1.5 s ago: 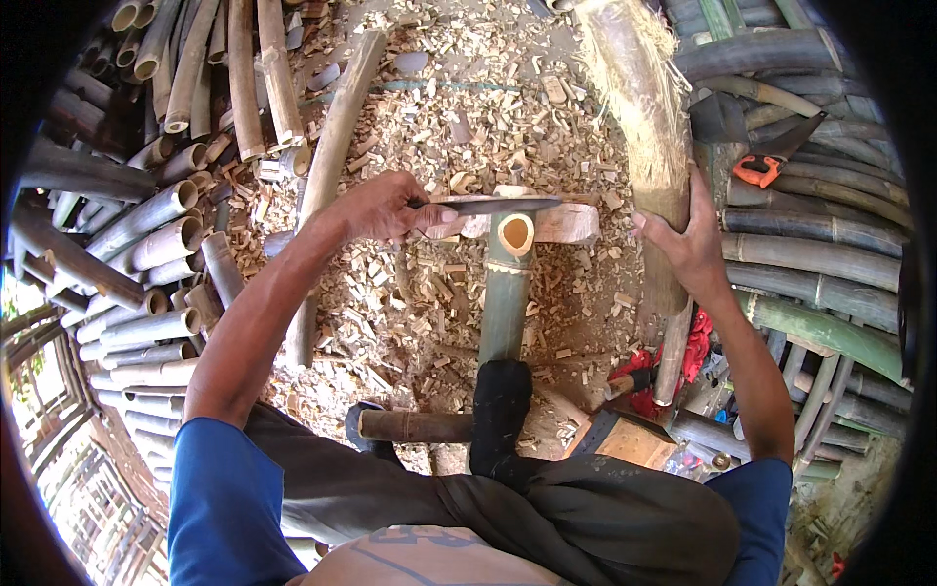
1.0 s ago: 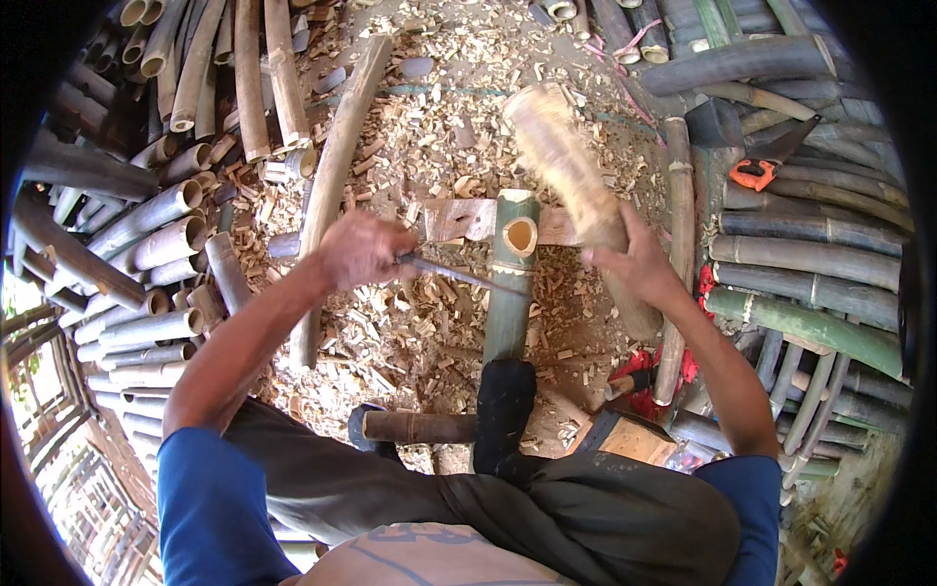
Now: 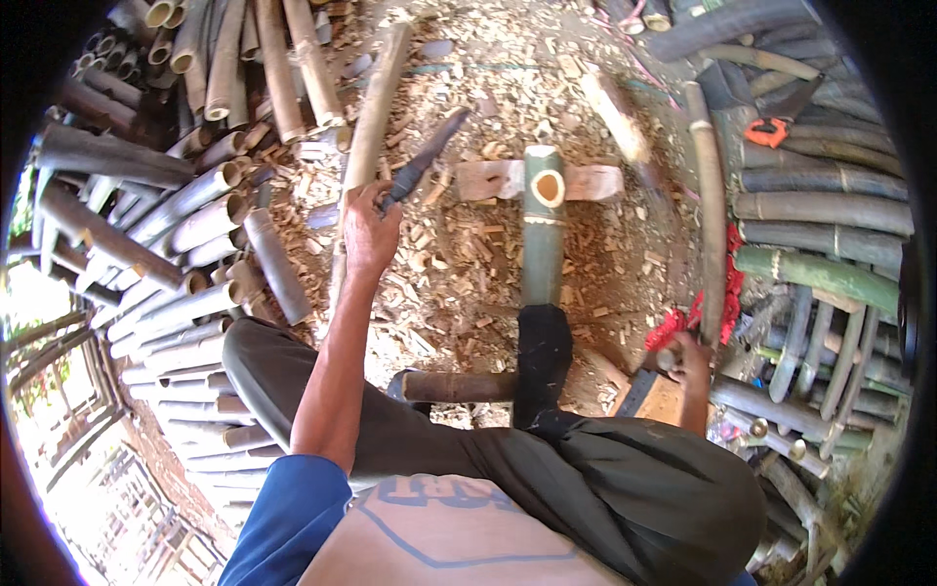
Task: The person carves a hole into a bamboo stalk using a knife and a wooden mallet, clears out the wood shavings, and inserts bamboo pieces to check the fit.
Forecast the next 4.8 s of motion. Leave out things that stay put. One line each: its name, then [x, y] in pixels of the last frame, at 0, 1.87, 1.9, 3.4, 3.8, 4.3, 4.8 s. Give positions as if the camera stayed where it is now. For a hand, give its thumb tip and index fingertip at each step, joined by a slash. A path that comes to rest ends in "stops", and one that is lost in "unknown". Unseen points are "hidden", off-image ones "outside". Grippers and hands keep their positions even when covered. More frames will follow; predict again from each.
curved carving knife with black grip: hidden [580, 211] [580, 213] [514, 255] [541, 275] [499, 244] [497, 222]
left hand: [399, 210]/[387, 187] [623, 211]/[613, 130] [623, 217]/[618, 134] [483, 288]/[479, 272] [527, 318]/[505, 301] [491, 287]/[474, 278] [466, 242]/[461, 233]
right hand: [681, 333]/[679, 344] [604, 190]/[600, 179] [607, 197]/[603, 184] [545, 214]/[528, 229] [548, 227]/[537, 244] [516, 207]/[505, 223] [524, 198]/[510, 205]

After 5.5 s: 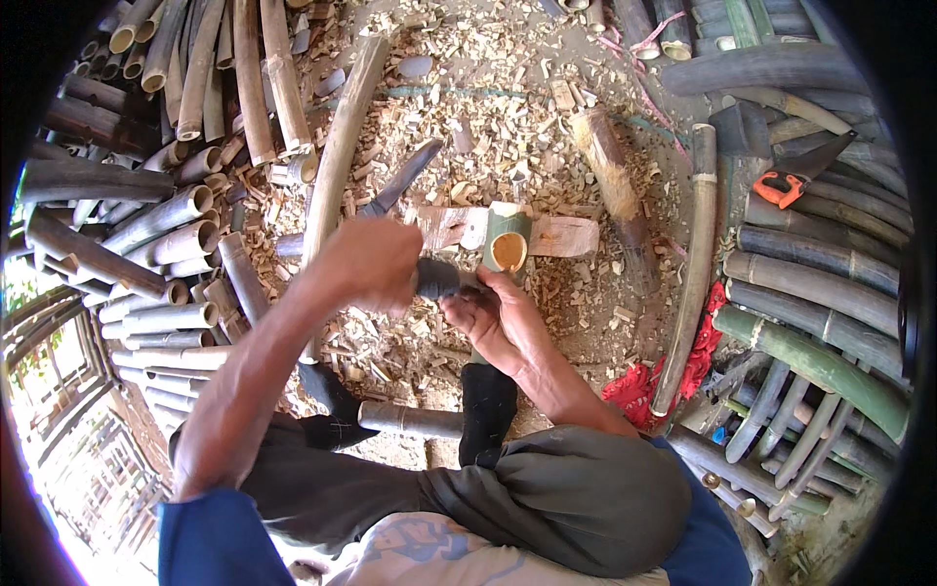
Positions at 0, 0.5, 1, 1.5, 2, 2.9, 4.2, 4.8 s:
curved carving knife with black grip: [445, 278] [503, 335] [505, 268] [584, 296] [538, 252] [550, 278] [506, 336] [577, 346]
left hand: [404, 303]/[398, 283] [508, 377]/[487, 362] [451, 261]/[446, 265] [578, 320]/[631, 289] [588, 267]/[609, 207] [603, 284]/[611, 190] [519, 323]/[572, 254] [344, 212]/[313, 191]
right hand: [488, 268]/[467, 275] [505, 301]/[503, 317] [506, 246]/[479, 245] [572, 298]/[578, 280] [570, 231]/[575, 230] [593, 273]/[579, 246] [510, 289]/[495, 296] [568, 321]/[582, 311]

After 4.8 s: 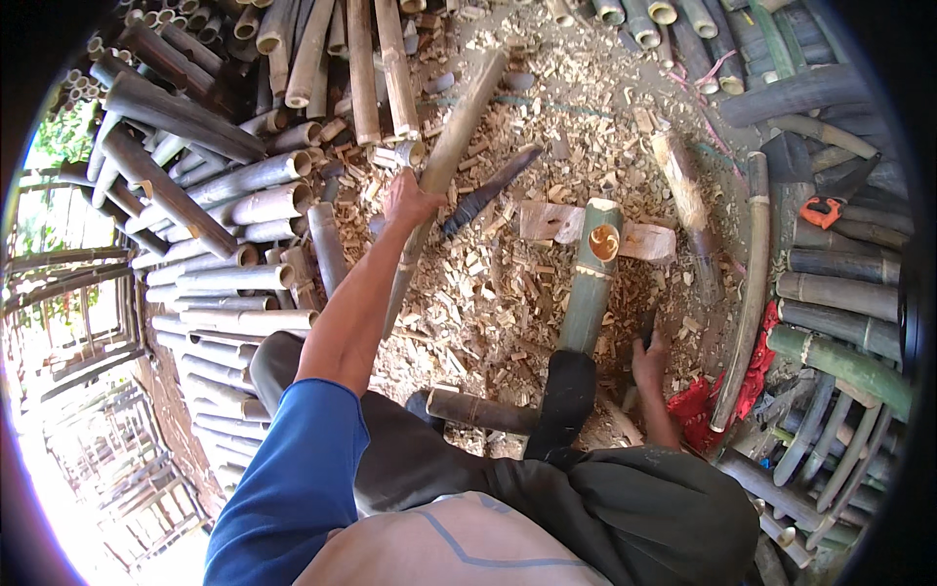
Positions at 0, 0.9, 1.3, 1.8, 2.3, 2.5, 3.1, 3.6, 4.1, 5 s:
curved carving knife with black grip: [644, 359] [638, 340] [639, 338] [646, 358] [559, 322] [561, 287] [607, 325] [584, 248] [551, 223] [536, 273]
long tan bamboo pole: [435, 183] [693, 144] [761, 218] [504, 155] [484, 216] stops
left hand: [441, 202]/[411, 179] [735, 208]/[753, 129] [727, 307]/[782, 238] [552, 112]/[492, 84] [533, 356]/[527, 307] [522, 297]/[523, 272] [605, 370]/[581, 344] [555, 254]/[549, 250] [509, 237]/[517, 223] [503, 292]/[498, 277]
right hand: [637, 333]/[650, 325] [632, 329]/[649, 319] [632, 327]/[647, 319] [663, 327]/[647, 343] [599, 285]/[578, 295] [591, 269]/[569, 272] [608, 278]/[600, 296] [598, 236]/[583, 238] [576, 227]/[558, 229] [555, 252]/[543, 269]

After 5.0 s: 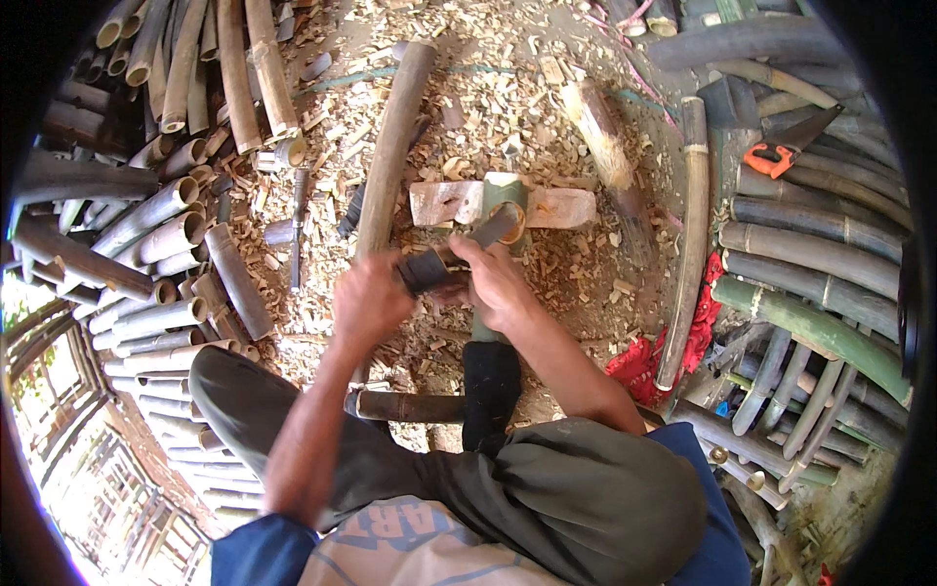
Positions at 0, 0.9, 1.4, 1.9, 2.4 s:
curved carving knife with black grip: [439, 262] [548, 230] [523, 217] [543, 300] [577, 313]
left hand: [405, 290]/[399, 273] [587, 271]/[646, 227] [587, 224]/[576, 147] [548, 308]/[593, 245] [312, 191]/[293, 185]
right hand: [456, 237]/[447, 255] [572, 245]/[576, 230] [552, 206]/[556, 202] [523, 273]/[525, 266] [573, 310]/[595, 306]

